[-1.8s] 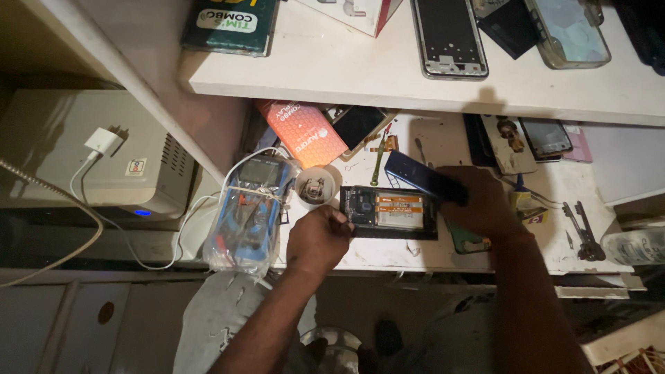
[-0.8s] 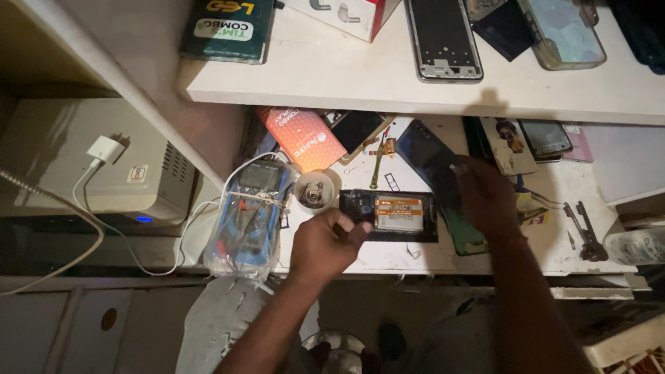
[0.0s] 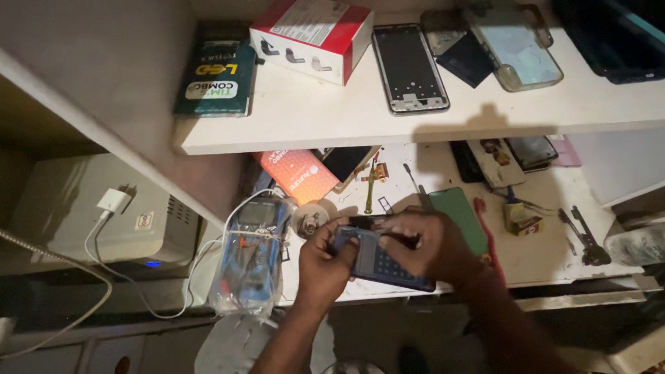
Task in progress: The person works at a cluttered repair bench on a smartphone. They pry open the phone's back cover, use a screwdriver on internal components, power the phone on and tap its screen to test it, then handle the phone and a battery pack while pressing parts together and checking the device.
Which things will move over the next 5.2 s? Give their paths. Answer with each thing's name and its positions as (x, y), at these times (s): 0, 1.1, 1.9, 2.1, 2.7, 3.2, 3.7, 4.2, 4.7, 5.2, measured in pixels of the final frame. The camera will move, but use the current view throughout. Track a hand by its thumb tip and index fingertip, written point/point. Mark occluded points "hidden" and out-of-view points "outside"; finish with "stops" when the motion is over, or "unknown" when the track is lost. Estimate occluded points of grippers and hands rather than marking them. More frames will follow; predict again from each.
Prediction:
blue phone back cover: (382, 259) (388, 266) (390, 262) (390, 271) (382, 269) (381, 269) (379, 272) (379, 272) (360, 264) (339, 270)
metal tweezers: (425, 197) (425, 197) (425, 197) (425, 197) (425, 197) (429, 201) (436, 195) (420, 208) (407, 198) (438, 220)
left hand: (355, 239)/(352, 222) (359, 238)/(360, 230) (357, 247)/(369, 231) (359, 242)/(369, 240) (350, 238)/(357, 248) (351, 235)/(356, 243) (353, 235)/(357, 238) (359, 239)/(359, 239) (353, 255)/(375, 238) (290, 256)/(352, 229)
right hand: (386, 245)/(384, 230) (382, 248)/(380, 235) (379, 238)/(380, 235) (376, 243)/(375, 241) (436, 224)/(442, 224) (441, 219)/(443, 218) (446, 221)/(447, 215) (414, 215)/(401, 231) (376, 241)/(399, 245) (438, 220)/(424, 236)

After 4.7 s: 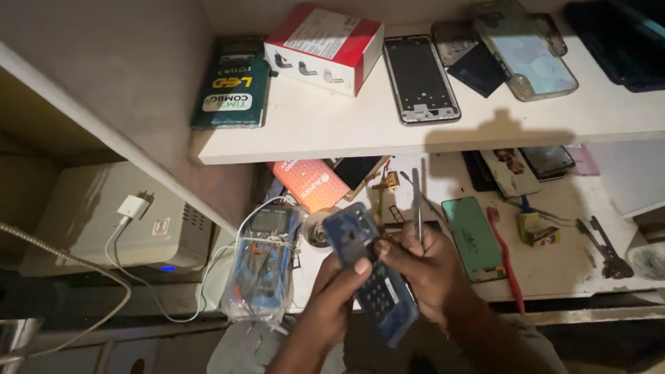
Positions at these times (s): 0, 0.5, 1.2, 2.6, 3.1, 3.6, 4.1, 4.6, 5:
blue phone back cover: (370, 272) (349, 278) (364, 298) (370, 298) (372, 299) (376, 296) stops
metal tweezers: (418, 208) (450, 231) (430, 297) (428, 312) (424, 314) (433, 305) (454, 272) (445, 298) (440, 304)
left hand: (363, 263)/(385, 246) (301, 264)/(362, 238) (309, 290)/(371, 256) (338, 296)/(372, 248) (350, 289)/(363, 243) (365, 293)/(377, 250) (365, 292)/(391, 265) (359, 291)/(380, 256) (361, 292)/(376, 259)
right hand: (387, 250)/(410, 254) (449, 229)/(436, 246) (386, 272)/(399, 258) (387, 274)/(391, 260) (384, 275)/(392, 262) (395, 264)/(403, 256) (405, 253)/(413, 237) (392, 264)/(401, 254) (391, 264)/(399, 255)

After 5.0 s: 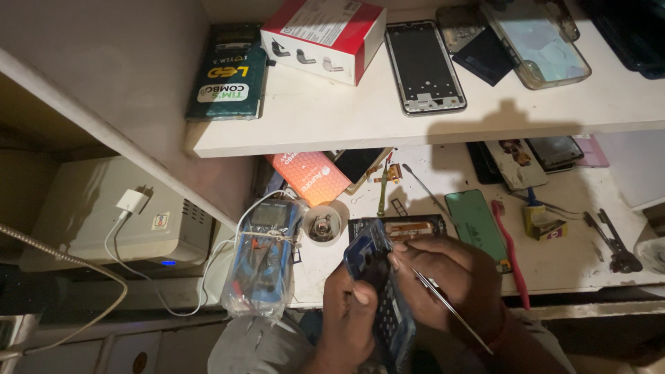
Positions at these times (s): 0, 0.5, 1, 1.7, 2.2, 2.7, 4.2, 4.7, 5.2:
metal tweezers: (445, 303) (449, 291) (431, 309) (448, 296) (467, 270) (478, 249) (474, 268) (479, 266) (470, 270)
left hand: (363, 288)/(378, 253) (361, 284)/(387, 255) (364, 285)/(389, 257) (359, 273)/(383, 272) (360, 250)/(392, 277) (367, 257)/(395, 278) (369, 258)/(393, 283) (361, 252)/(389, 278) (361, 254)/(389, 275)
right hand: (393, 259)/(401, 250) (393, 253)/(405, 245) (392, 266)/(396, 254) (401, 266)/(404, 249) (414, 263)/(414, 249) (424, 256)/(426, 240) (416, 263)/(420, 256) (422, 258)/(423, 244) (412, 258)/(417, 249)

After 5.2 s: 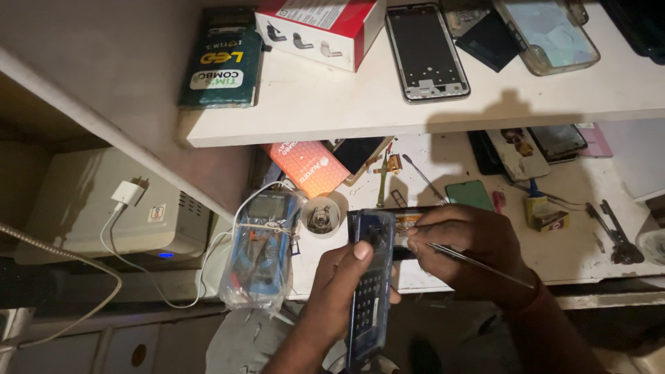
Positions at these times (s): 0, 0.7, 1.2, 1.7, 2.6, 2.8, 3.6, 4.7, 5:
blue phone back cover: (370, 288) (372, 288) (373, 288) (370, 288) (381, 292) (384, 286) (362, 255) (397, 276) (393, 249)
metal tweezers: (471, 262) (471, 262) (471, 258) (465, 264) (454, 253) (450, 250) (432, 264) (457, 252) (445, 273)
left hand: (360, 246)/(389, 266) (364, 246)/(391, 268) (365, 245)/(390, 270) (361, 244)/(389, 271) (392, 265)/(402, 269) (395, 273)/(396, 275) (330, 230)/(355, 213) (375, 253)/(377, 247) (368, 236)/(368, 236)
right hand: (412, 250)/(417, 241) (411, 251)/(417, 237) (413, 247)/(417, 236) (407, 246)/(411, 240) (408, 232)/(403, 225) (407, 230)/(403, 230) (392, 255)/(387, 254) (425, 237)/(422, 217) (416, 254)/(414, 230)

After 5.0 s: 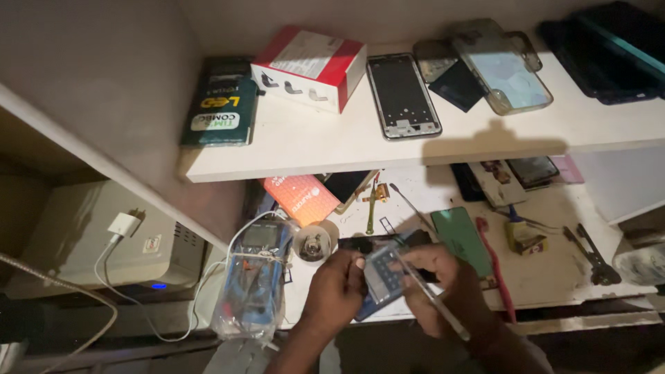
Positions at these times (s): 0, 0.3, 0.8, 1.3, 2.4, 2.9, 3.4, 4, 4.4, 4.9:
blue phone back cover: (383, 275) (390, 264) (393, 264) stops
metal tweezers: (433, 298) (418, 298) (416, 298) (418, 299) (417, 299) (419, 298) (418, 298) (425, 296) stops
right hand: (406, 280)/(402, 256) (393, 283)/(394, 273) (387, 287)/(388, 276) (389, 286)/(390, 275) stops

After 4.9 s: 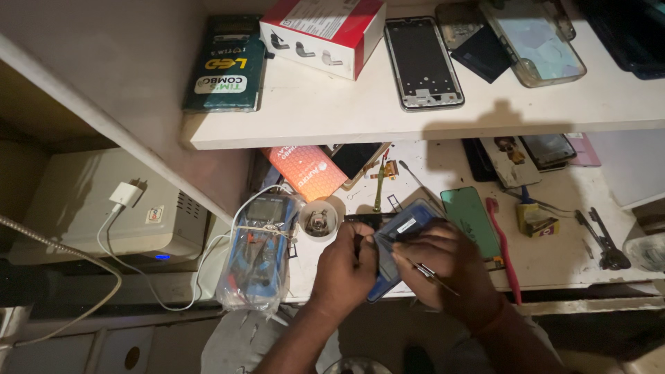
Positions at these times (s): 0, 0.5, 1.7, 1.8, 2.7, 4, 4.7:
blue phone back cover: (400, 246) (400, 246) (396, 247) (395, 248) (410, 250) (405, 261) (415, 243)
metal tweezers: (430, 274) (427, 273) (475, 251) (475, 252) (490, 243) (476, 246) (502, 238)
left hand: (370, 240)/(367, 233) (370, 239)/(367, 234) (368, 237)/(365, 233) (368, 241)/(365, 231) (368, 249)/(375, 237) (378, 261)/(379, 249) (371, 254)/(371, 246)
right hand: (397, 260)/(399, 253) (394, 259)/(396, 251) (433, 222)/(428, 240) (434, 223)/(434, 245) (451, 218)/(447, 237) (442, 227)/(435, 233) (462, 212)/(454, 223)

